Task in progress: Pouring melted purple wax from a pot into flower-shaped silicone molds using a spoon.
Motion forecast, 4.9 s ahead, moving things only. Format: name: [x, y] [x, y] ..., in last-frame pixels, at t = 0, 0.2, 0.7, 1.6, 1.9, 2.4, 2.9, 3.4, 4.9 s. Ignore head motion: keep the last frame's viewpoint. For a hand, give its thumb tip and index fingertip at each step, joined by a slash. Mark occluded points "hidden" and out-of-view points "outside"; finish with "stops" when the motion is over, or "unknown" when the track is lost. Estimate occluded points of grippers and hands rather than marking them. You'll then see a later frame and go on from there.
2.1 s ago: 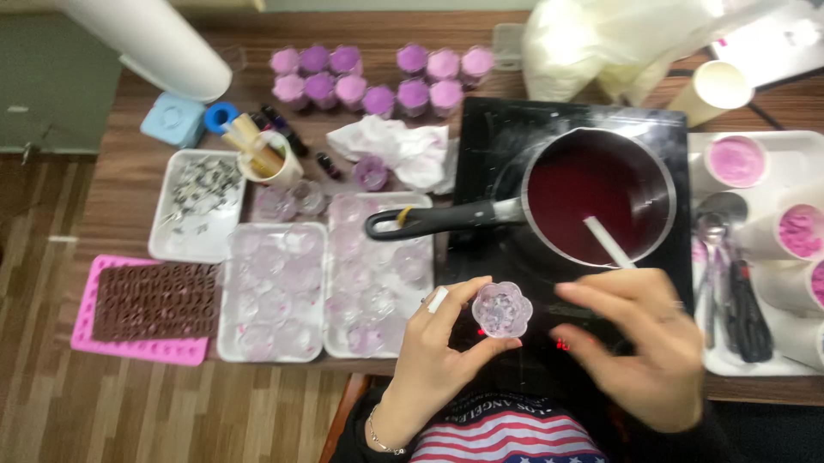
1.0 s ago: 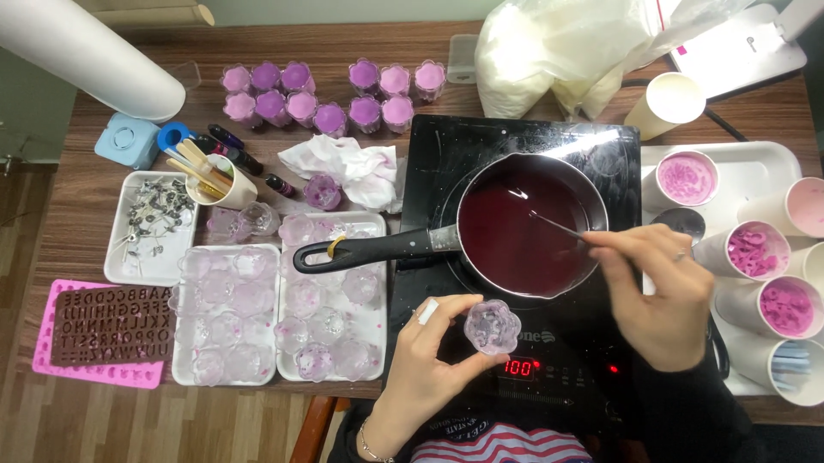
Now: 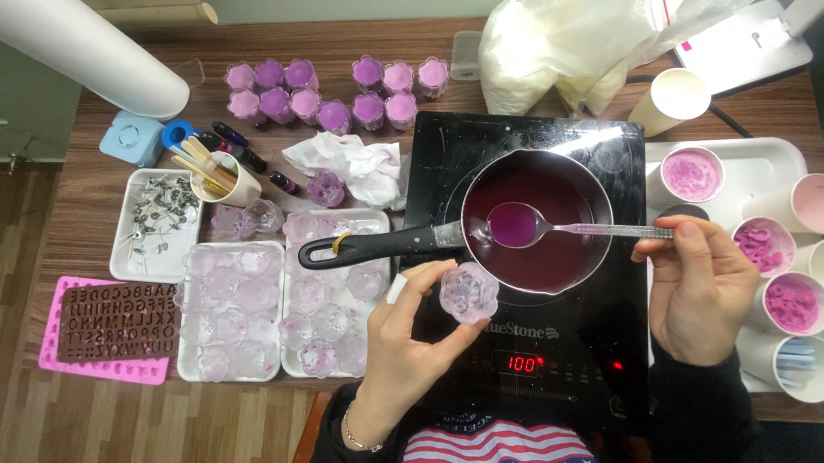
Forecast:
metal spoon: [582, 229] [600, 220] [637, 208] [632, 248] [620, 263] [617, 228] [569, 239] [613, 214] [615, 264]
clear flower-shaped mold: [469, 292] [478, 278] [508, 247] [519, 243] [513, 248] [487, 267] [468, 267] [487, 254] [519, 233]
left hand: [484, 321]/[452, 262] [494, 307]/[459, 250] [519, 277]/[488, 222] [531, 267]/[500, 213] [524, 271]/[494, 217] [502, 293]/[469, 241] [485, 292]/[450, 243] [501, 281]/[467, 226] [529, 258]/[499, 205]
right hand: [690, 229]/[665, 231] [714, 228]/[692, 234] [774, 226]/[740, 234] [801, 286]/[759, 277] [788, 305]/[748, 286] [736, 239]/[709, 242] [664, 231]/[640, 232] [732, 219]/[706, 234] [800, 347]/[762, 305]

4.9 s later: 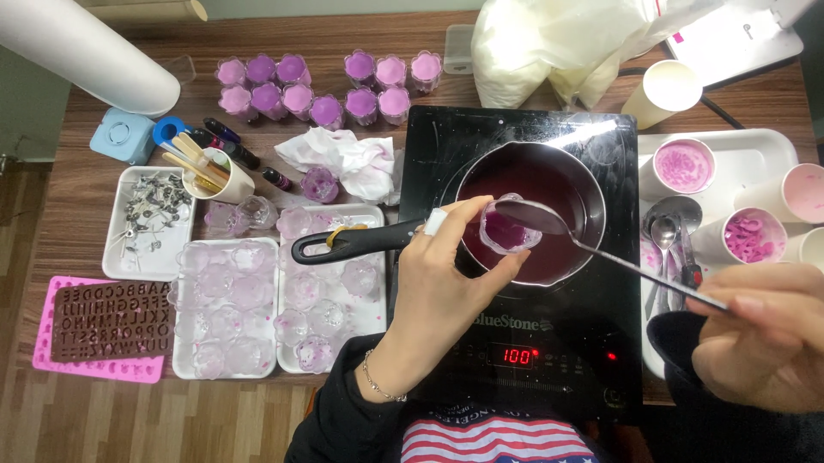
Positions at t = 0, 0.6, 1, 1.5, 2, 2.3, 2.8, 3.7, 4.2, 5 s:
metal spoon: [605, 256] [623, 205] [567, 228] [580, 215] [637, 183] [623, 197] [619, 222] [630, 193] [574, 222] [621, 182]
clear flower-shaped mold: [510, 226] [490, 238] [478, 241] [478, 244] [498, 240] [511, 233] [509, 232] [493, 236] [482, 237] [491, 241]
left hand: [520, 252]/[489, 199] [503, 266]/[468, 213] [492, 270]/[459, 218] [491, 273]/[459, 221] [510, 270]/[477, 213] [525, 262]/[496, 204] [524, 258]/[495, 203] [508, 267]/[474, 209] [495, 268]/[463, 213] [505, 270]/[474, 214]
right hand: [787, 333]/[750, 294] [748, 215]/[720, 223] [653, 220]/[633, 224] [683, 206]/[660, 211] [775, 181]/[748, 201] [762, 206]/[729, 214] [780, 248]/[740, 242] [760, 196]/[730, 210] [660, 206]/[639, 211] [744, 173]/[720, 194]

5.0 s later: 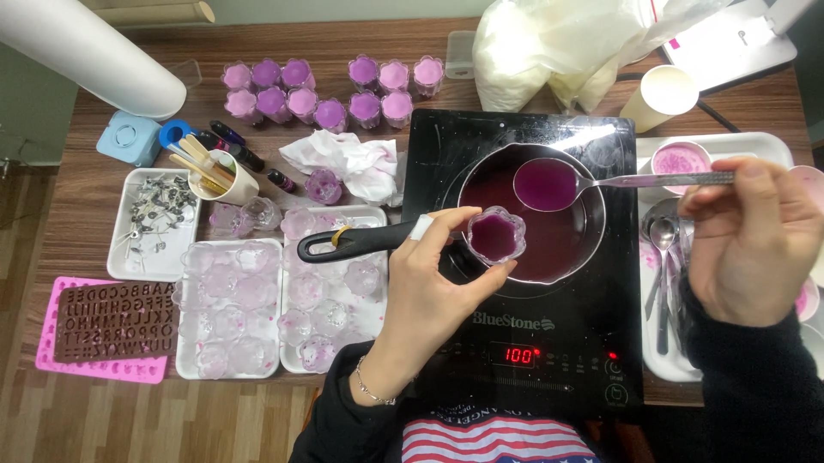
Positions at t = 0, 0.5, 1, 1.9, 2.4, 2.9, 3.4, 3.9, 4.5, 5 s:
metal spoon: [623, 181] [614, 203] [623, 226] [648, 187] [582, 212] [577, 220] [618, 186] [624, 189] [616, 220] [602, 256]
clear flower-shaped mold: [496, 237] [514, 229] [512, 228] [504, 233] [497, 236] [495, 235] [500, 236] [512, 230] stops
left hand: [509, 266]/[479, 210] [528, 256]/[500, 202] [524, 256]/[496, 202] [517, 260]/[485, 207] [510, 264]/[482, 212] [509, 265]/[480, 211] [511, 265]/[483, 214] [525, 259]/[496, 206] stops
right hand: [744, 173]/[720, 194] [746, 189]/[716, 206] [785, 236]/[748, 235] [787, 209]/[752, 214] [678, 202]/[656, 207] [668, 205]/[648, 208] [731, 184]/[706, 198] [750, 180]/[723, 201] [761, 232]/[733, 233] [757, 287]/[734, 279]

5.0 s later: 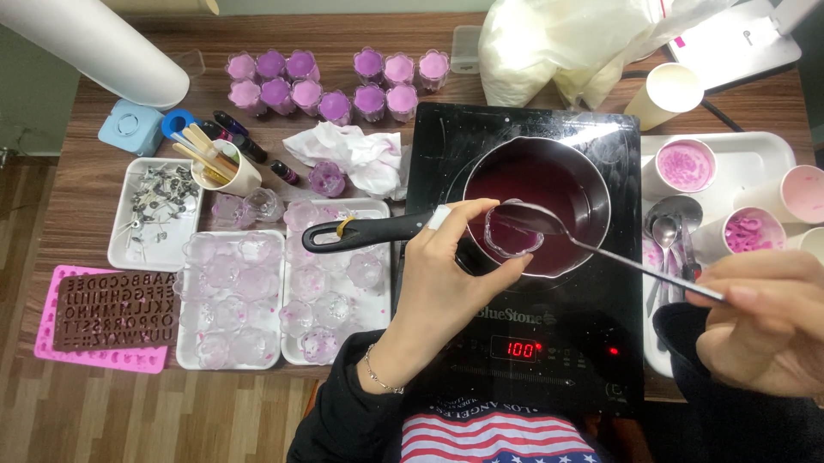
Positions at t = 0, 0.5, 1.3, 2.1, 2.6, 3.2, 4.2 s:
metal spoon: [605, 255] [649, 219] [586, 212] [582, 230] [572, 224] stops
clear flower-shaped mold: [514, 230] [509, 234] [481, 263] [431, 313] [400, 321] [370, 318] [362, 306]
left hand: [525, 258]/[496, 204] [520, 261]/[493, 208] [495, 292]/[468, 241] [444, 342]/[415, 290] [413, 349]/[382, 298] [385, 340]/[358, 295] [376, 327]/[343, 291]
right hand: [759, 287]/[737, 279] [804, 264]/[768, 245] [668, 214]/[653, 216] [625, 255]/[643, 244] [473, 337]/[476, 300] [370, 349]/[367, 285] [354, 326]/[354, 275]

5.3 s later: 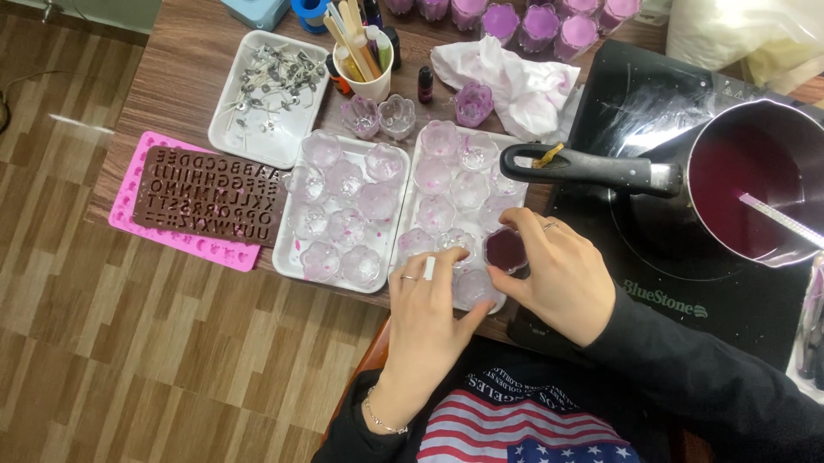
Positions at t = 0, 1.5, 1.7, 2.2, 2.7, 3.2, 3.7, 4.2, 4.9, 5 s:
metal spoon: [775, 215] [775, 215] [775, 215] [775, 215] [775, 215] [775, 215] [775, 215] [765, 211] [768, 230] [800, 225]
clear flower-shaped mold: [506, 251] [493, 247] [492, 249] [488, 249] [498, 264] stops
clear flower-shaped mold: [474, 288] [476, 291] [472, 295] [467, 293] [483, 290] [598, 296] [643, 297] [639, 283] stops
left hand: [487, 304]/[464, 252] [471, 309]/[465, 259] [475, 315]/[461, 261] [472, 312]/[454, 261] [493, 316]/[467, 253] [597, 326]/[586, 245] [647, 327]/[632, 253] [653, 311]/[634, 248] [650, 309]/[639, 249] [646, 310]/[637, 249]
right hand: [493, 269]/[507, 217] [484, 267]/[489, 211] [483, 271]/[488, 214] [481, 268]/[484, 209] [519, 277]/[514, 236] [621, 309]/[615, 272] [810, 281]/outside [797, 258]/[816, 238] outside outside

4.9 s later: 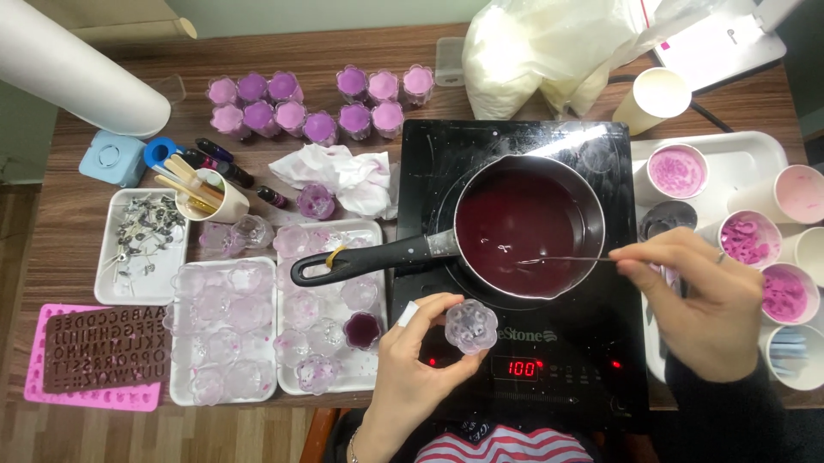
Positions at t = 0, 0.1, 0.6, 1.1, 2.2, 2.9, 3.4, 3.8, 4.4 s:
metal spoon: [554, 258] [569, 253] [552, 247] [551, 258] [568, 260] [588, 231] [627, 213] [604, 231] [595, 261]
clear flower-shaped mold: [471, 327] [471, 327] [470, 328] [472, 326] [472, 327] [487, 301] [507, 262] [511, 253] [509, 255]
left hand: [483, 350]/[460, 297] [480, 352]/[459, 297] [483, 353]/[460, 302] [486, 353]/[458, 296] [484, 357]/[458, 299] [502, 331]/[464, 259] [522, 290]/[471, 217] [526, 279]/[470, 207] [525, 277]/[466, 208]
right hand: [623, 265]/[621, 252] [632, 251]/[629, 235] [579, 265]/[583, 253] [609, 263]/[599, 248] [637, 245]/[617, 240] [699, 228]/[678, 231] [757, 210]/[729, 227] [735, 220]/[697, 227] [743, 288]/[720, 283]

